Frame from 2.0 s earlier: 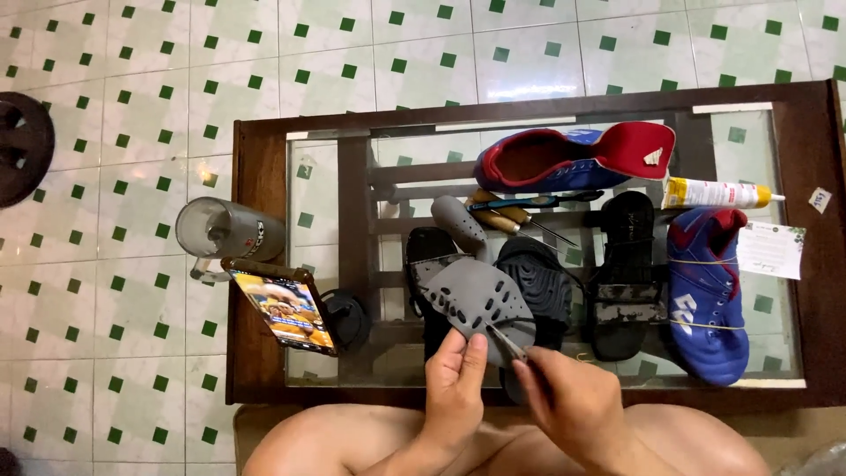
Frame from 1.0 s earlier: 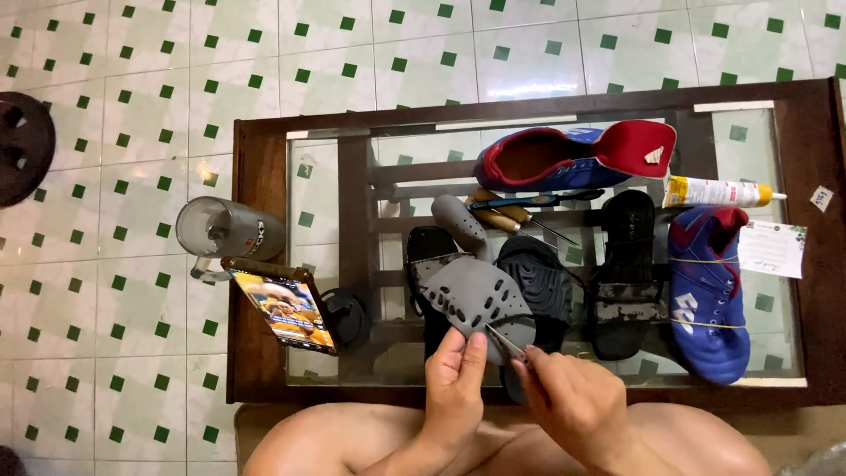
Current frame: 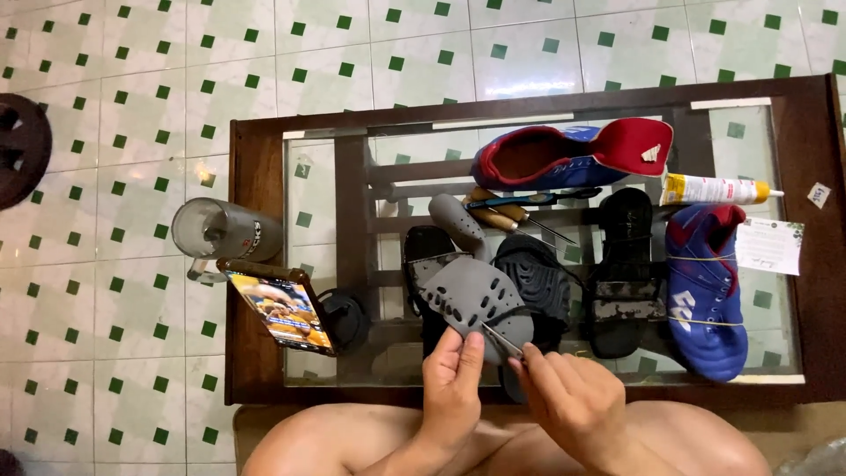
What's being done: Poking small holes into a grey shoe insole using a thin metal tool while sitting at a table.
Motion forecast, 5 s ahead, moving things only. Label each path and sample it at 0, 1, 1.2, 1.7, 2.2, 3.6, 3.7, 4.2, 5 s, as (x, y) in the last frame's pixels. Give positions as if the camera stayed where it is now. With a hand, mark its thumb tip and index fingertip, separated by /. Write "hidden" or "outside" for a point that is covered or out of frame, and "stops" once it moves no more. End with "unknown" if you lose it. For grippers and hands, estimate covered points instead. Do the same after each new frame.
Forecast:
right hand: (521, 362)/(526, 351) (523, 359)/(520, 361) (528, 363)/(522, 371) (527, 361)/(521, 368) (527, 363)/(523, 366) (531, 360)/(523, 370) (525, 366)/(529, 356) (523, 370)/(525, 361) (526, 363)/(519, 377)

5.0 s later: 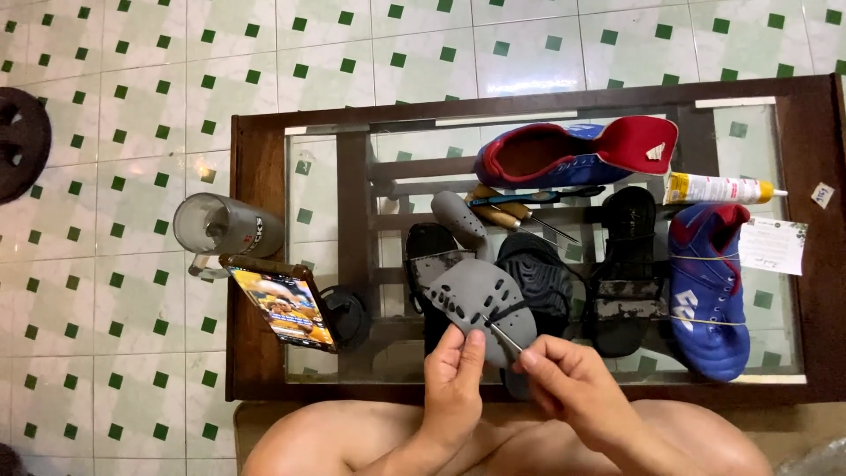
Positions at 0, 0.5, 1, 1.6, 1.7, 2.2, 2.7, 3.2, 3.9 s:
right hand: (528, 361)/(521, 375) (522, 367)/(519, 368) (524, 365)/(521, 369) (528, 360)/(520, 376) (525, 364)/(524, 369) (526, 364)/(524, 369) (529, 362)/(524, 371) (533, 360)/(528, 372) (525, 362)/(530, 354)

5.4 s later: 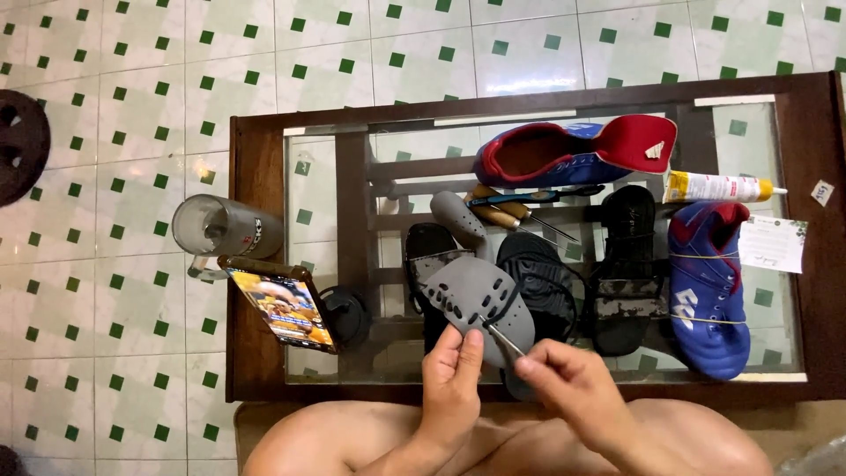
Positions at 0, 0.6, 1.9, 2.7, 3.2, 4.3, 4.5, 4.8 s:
right hand: (525, 368)/(524, 381) (530, 365)/(525, 364) (520, 365)/(510, 363) (525, 364)/(525, 353) (526, 365)/(522, 358) (524, 365)/(527, 352) (523, 366)/(519, 361) (524, 367)/(526, 356)

